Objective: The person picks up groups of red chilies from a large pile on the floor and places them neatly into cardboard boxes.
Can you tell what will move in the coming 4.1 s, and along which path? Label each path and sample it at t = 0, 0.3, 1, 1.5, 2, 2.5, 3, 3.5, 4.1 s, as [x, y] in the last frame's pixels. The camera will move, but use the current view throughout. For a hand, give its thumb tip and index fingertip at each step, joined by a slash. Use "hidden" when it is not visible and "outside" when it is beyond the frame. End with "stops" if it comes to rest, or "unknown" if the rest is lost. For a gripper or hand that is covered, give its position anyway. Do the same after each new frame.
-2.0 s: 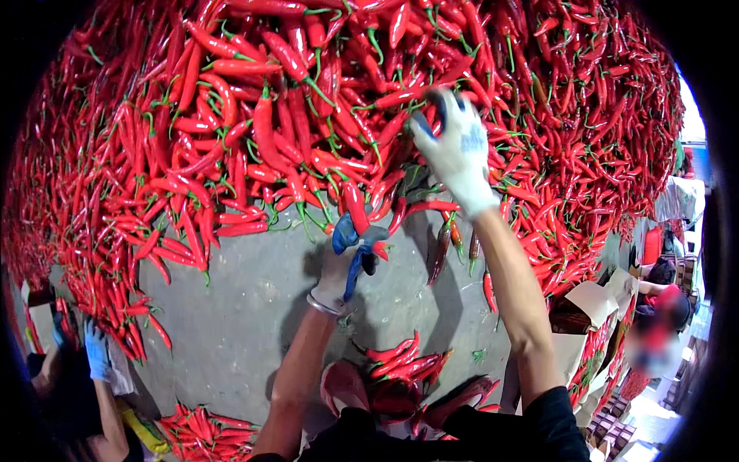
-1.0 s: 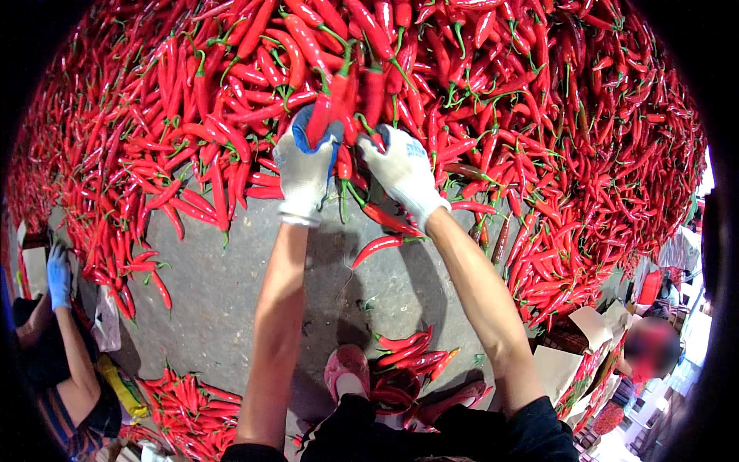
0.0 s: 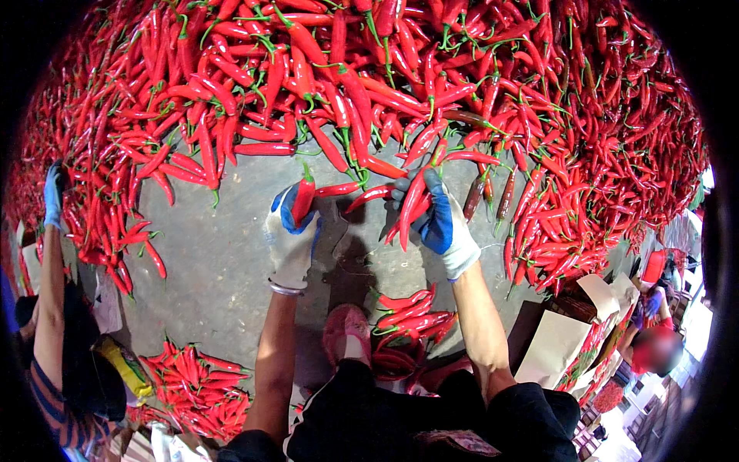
bunch of red chilies: [303, 201] [320, 178] [303, 204] [326, 239] [308, 232] [295, 218] [359, 232] [361, 243] [357, 252]
handful of red chilies: [411, 208] [407, 226] [422, 239] [427, 241] [420, 218] [396, 202] [417, 223] [437, 240] [383, 179]
left hand: [316, 213]/[303, 188] [325, 186]/[320, 161] [307, 225]/[308, 199] [338, 254]/[333, 231] [315, 250]/[310, 219] [297, 213]/[309, 190] [372, 243]/[373, 234] [352, 244]/[352, 219] [332, 258]/[359, 226]
right hand: [433, 171]/[414, 175] [416, 196]/[399, 199] [423, 214]/[413, 215] [427, 217]/[417, 217] [402, 226]/[409, 211] [386, 218]/[399, 188] [408, 237]/[411, 223] [437, 256]/[449, 223] [381, 189]/[397, 160]

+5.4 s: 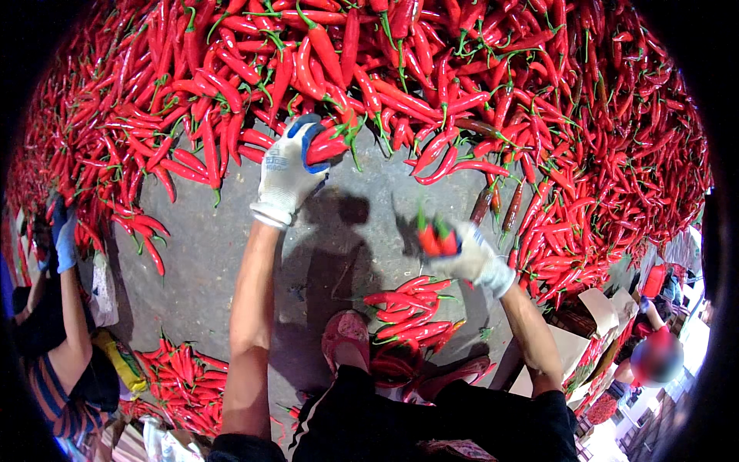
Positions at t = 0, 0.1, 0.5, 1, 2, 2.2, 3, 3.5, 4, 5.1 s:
bunch of red chilies: [328, 146] [339, 150] [364, 239] [365, 137] [324, 221] [330, 231] [382, 222] [345, 265] [258, 203] [332, 229]
handful of red chilies: [436, 240] [444, 171] [409, 157] [467, 213] [406, 212] [401, 249] [472, 245] [462, 211] [265, 162] [390, 243]
left hand: [324, 163]/[318, 126] [332, 164]/[330, 129] [345, 247]/[363, 211] [341, 129]/[372, 99] [334, 218]/[338, 198] [330, 232]/[332, 213] [370, 212]/[372, 201] [333, 260]/[347, 229] [253, 195]/[267, 180] [339, 244]/[317, 205]
right hand: [426, 268]/[425, 230] [426, 190]/[443, 155] [403, 172]/[427, 142] [447, 215]/[458, 204] [408, 232]/[415, 195] [412, 265]/[405, 226] [475, 253]/[465, 228] [463, 213]/[445, 181] [281, 171]/[280, 136] [373, 246]/[375, 235]

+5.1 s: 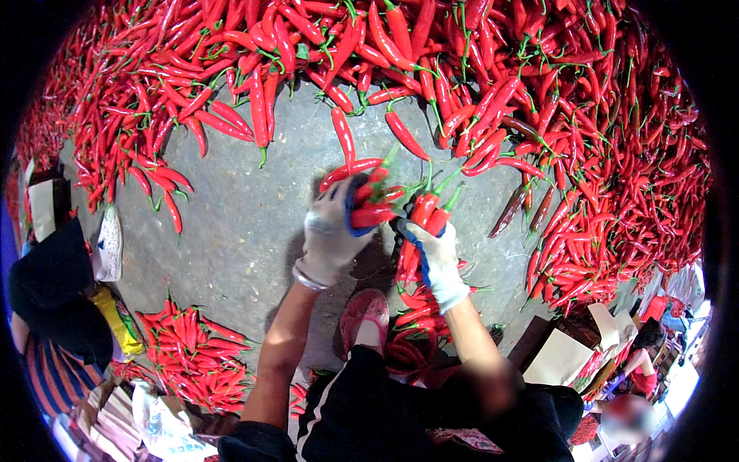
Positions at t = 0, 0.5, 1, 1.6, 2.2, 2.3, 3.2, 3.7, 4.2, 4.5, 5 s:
bunch of red chilies: [369, 202] [346, 215] [362, 245] [360, 190] [267, 148] [274, 154] [335, 211] [345, 232] [299, 181] [297, 169] [349, 198]
left hand: [374, 219]/[358, 176] [358, 239]/[352, 232] [369, 265]/[364, 251] [361, 205]/[361, 193] [264, 161]/[268, 151] [266, 166]/[278, 152] [317, 225]/[315, 174] [329, 248]/[323, 211] [288, 202]/[293, 186] [295, 185]/[297, 169] [336, 214]/[347, 200]
right hand: [406, 226]/[408, 216] [359, 230]/[374, 187] [374, 251]/[382, 231] [370, 187]/[381, 169] [266, 143]/[275, 135] [278, 144]/[288, 137] [340, 203]/[327, 199] [350, 233]/[347, 221] [314, 177]/[316, 165] [302, 157]/[310, 152] [358, 190]/[351, 181]

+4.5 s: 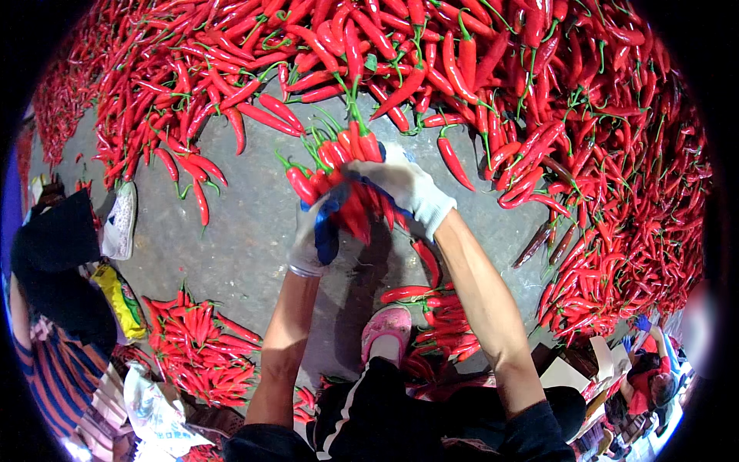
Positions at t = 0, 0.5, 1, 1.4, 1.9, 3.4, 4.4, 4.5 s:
bunch of red chilies: [344, 179] [394, 216] [439, 196] [445, 194] [449, 199] [438, 209] [449, 209] [450, 211]
handful of red chilies: hidden hidden hidden hidden hidden [528, 244] [467, 338] [476, 323]
left hand: [340, 195]/[344, 179] [380, 230]/[390, 217] [425, 199]/[439, 190] [432, 194]/[445, 186] [423, 213]/[440, 202] [425, 203]/[439, 198] [440, 206]/[451, 189] [442, 213]/[452, 192]
right hand: [352, 168]/[358, 163] [405, 209]/[396, 199] [457, 186]/[442, 178] [470, 186]/[457, 177] [476, 191]/[459, 182] [547, 205]/[521, 197] [464, 351]/[444, 330] [467, 340]/[449, 320]

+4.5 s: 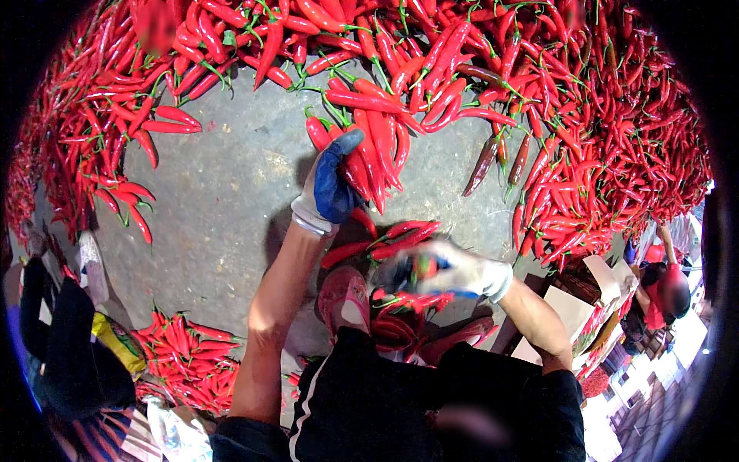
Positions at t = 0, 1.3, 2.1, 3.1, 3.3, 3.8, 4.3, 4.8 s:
bunch of red chilies: [360, 152] [369, 158] [349, 168] [345, 173] [346, 171] [332, 175] [334, 164] [380, 152]
handful of red chilies: [423, 268] [421, 214] [463, 176] [412, 101] [421, 108] [440, 205] [421, 105] hidden
left hand: [350, 158]/[358, 132] [392, 195]/[367, 140] [334, 144]/[356, 138] [343, 154]/[358, 146] [340, 154]/[356, 147] [342, 166]/[349, 156] [347, 158]/[349, 145] [382, 168]/[368, 154]
right hand: [416, 290]/[391, 272] [402, 215]/[392, 215] [442, 172]/[435, 179] [393, 111]/[386, 111] [402, 117]/[396, 121] [424, 226]/[432, 202] [414, 121]/[427, 106] [395, 158]/[420, 139]

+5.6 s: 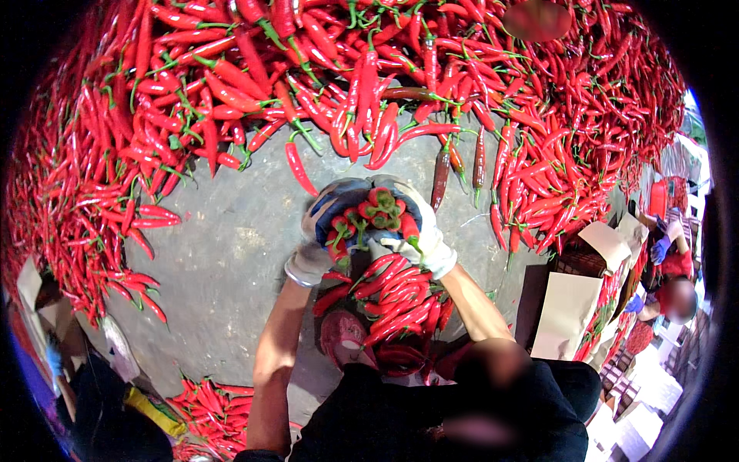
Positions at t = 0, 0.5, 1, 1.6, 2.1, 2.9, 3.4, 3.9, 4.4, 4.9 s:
bunch of red chilies: [372, 219] [394, 204] [568, 249] [598, 312] [595, 312] hidden hidden hidden hidden hidden
small pile of red chilies: [400, 300] [400, 300] [400, 300] [400, 300] [400, 300] [400, 300] [400, 300] [418, 335] [414, 366] [414, 366]
bunch of curved red chilies: [367, 129] [367, 129] [367, 129] [367, 129] [367, 129] [367, 129] [367, 129] [367, 129] [367, 129] [367, 175]
left hand: [361, 232]/[356, 197] [376, 227]/[379, 207] [561, 276]/[548, 273] [593, 326]/[590, 327] [607, 333]/[600, 335] [458, 256]/[455, 233] [355, 258]/[349, 229] [415, 335]/[422, 306] [365, 143]/[343, 113] [368, 188]/[362, 182]
right hand: [372, 241]/[380, 189] [403, 227]/[404, 196] [590, 297]/[579, 264] [601, 318]/[604, 312] [599, 309]/[609, 303] [602, 281]/[610, 260] [421, 208]/[416, 186] [426, 329]/[434, 298] [402, 168]/[413, 144] [387, 163]/[394, 146]

